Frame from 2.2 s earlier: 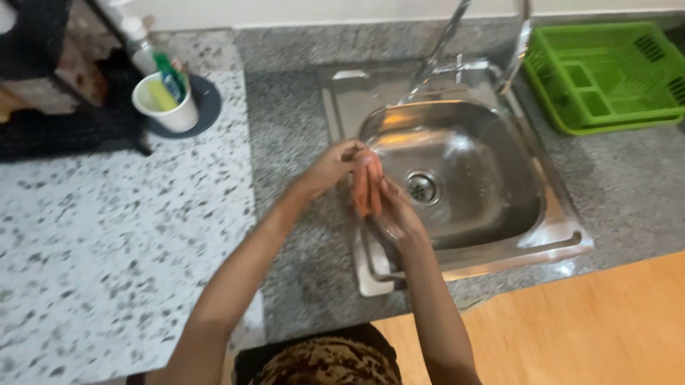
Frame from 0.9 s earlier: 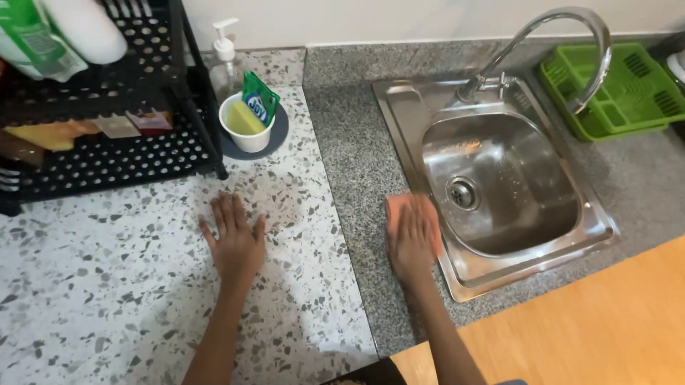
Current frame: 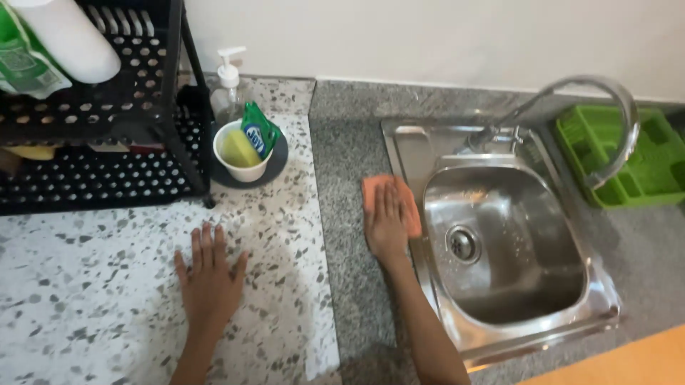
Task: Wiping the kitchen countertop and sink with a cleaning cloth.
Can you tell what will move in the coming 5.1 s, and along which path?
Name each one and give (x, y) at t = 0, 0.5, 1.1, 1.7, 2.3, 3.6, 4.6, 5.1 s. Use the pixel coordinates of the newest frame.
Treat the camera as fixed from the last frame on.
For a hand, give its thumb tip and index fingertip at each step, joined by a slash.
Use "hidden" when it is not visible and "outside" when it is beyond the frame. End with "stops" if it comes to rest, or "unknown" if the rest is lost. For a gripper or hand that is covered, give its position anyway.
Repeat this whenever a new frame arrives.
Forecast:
orange cleaning cloth: (391, 205) (316, 148) (424, 126) (320, 129) (281, 125) (371, 174) (367, 172) (296, 171)
round gray mat with sponge cup and soap dispenser: (248, 155) (248, 155) (248, 155) (248, 155) (248, 155) (251, 150) (276, 241) (259, 277)
left hand: (248, 257)/(218, 225) (250, 253)/(220, 219) (253, 257)/(224, 223) (248, 251)/(217, 221) (247, 254)/(214, 225) (282, 191)/(259, 177) (278, 301)/(273, 282) (224, 347)/(233, 313)
right hand: (368, 208)/(381, 184) (295, 166)/(294, 140) (417, 123)/(413, 124) (298, 140)/(305, 121) (276, 142)/(271, 150) (360, 194)/(366, 170) (355, 182)/(360, 166) (300, 186)/(287, 180)

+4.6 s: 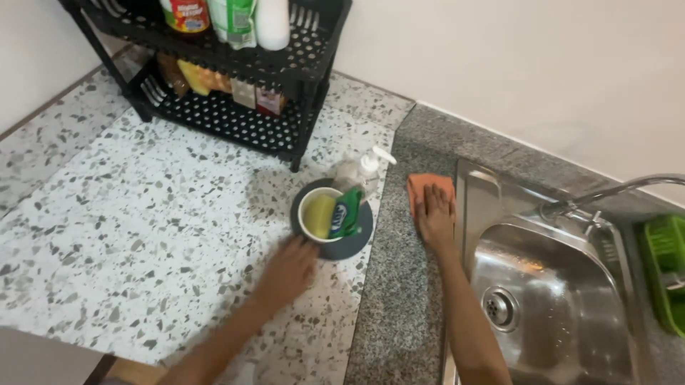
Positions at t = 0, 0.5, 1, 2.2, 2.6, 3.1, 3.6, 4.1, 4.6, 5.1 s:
orange cleaning cloth: (431, 194) (373, 167) (363, 122) (324, 137) (346, 120) (406, 162) (377, 169) (427, 191) (387, 316) (386, 216)
round gray mat with sponge cup and soap dispenser: (333, 218) (308, 240) (307, 237) (309, 241) (310, 244) (314, 245) (302, 245) (339, 186) (348, 152) (346, 156)
left hand: (316, 265)/(318, 249) (261, 282)/(278, 259) (274, 274)/(276, 261) (270, 273)/(273, 257) (277, 287)/(280, 266) (282, 286)/(289, 266) (310, 295)/(314, 276) (354, 227)/(361, 206) (364, 191)/(371, 173) (309, 259)/(311, 230)
right hand: (417, 198)/(427, 187) (371, 180)/(362, 172) (345, 132)/(354, 113) (307, 159)/(304, 150) (335, 136)/(331, 113) (401, 165)/(393, 156) (399, 175)/(358, 162) (410, 200)/(418, 181) (370, 340)/(375, 307) (349, 227)/(375, 201)

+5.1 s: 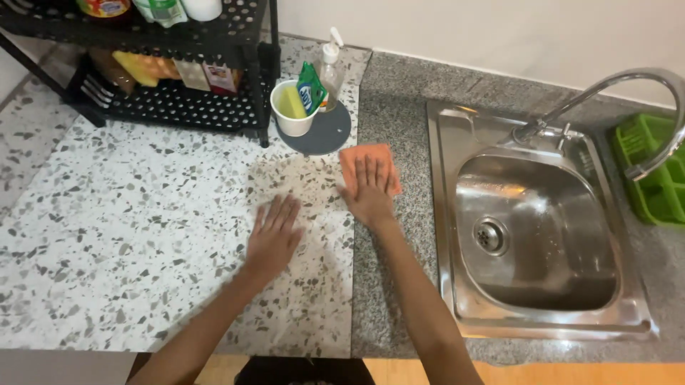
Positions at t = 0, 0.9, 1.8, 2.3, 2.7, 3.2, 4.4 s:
orange cleaning cloth: (369, 170) (340, 299) (260, 174) (198, 297) (240, 260) (321, 290) (624, 327)
left hand: (303, 226)/(299, 198) (277, 259)/(281, 242) (290, 169)/(261, 148) (231, 313)/(242, 307) (277, 254)/(248, 224) (288, 243)/(291, 230) (416, 267)/(393, 235)
right hand: (336, 188)/(356, 158) (392, 290)/(388, 280) (374, 282)/(403, 269) (385, 289)/(407, 272) (382, 288)/(404, 273) (314, 300)/(338, 270) (605, 320)/(606, 300)

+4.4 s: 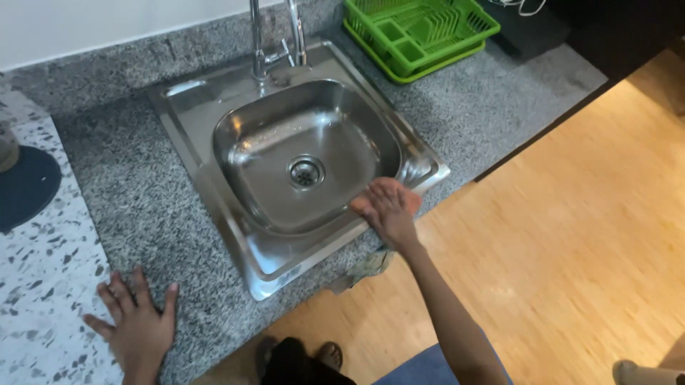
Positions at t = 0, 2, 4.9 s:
orange cleaning cloth: (385, 200) (290, 53) (218, 43)
left hand: (173, 282)/(135, 266) (245, 267)/(208, 269) unknown
right hand: (367, 205)/(367, 185) (292, 76)/(273, 65) (297, 8)/(293, 7)

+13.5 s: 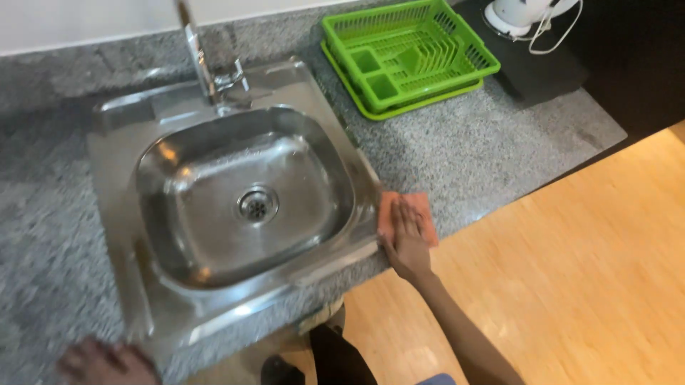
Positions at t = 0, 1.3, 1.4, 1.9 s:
orange cleaning cloth: (406, 218) (347, 261) (343, 265) (209, 295)
left hand: (116, 341)/(89, 337) (124, 357)/(86, 349) (125, 357)/(87, 349) (132, 356)/(93, 347)
right hand: (381, 233)/(395, 203) (327, 257)/(334, 230) (321, 265)/(328, 236) (200, 281)/(195, 290)

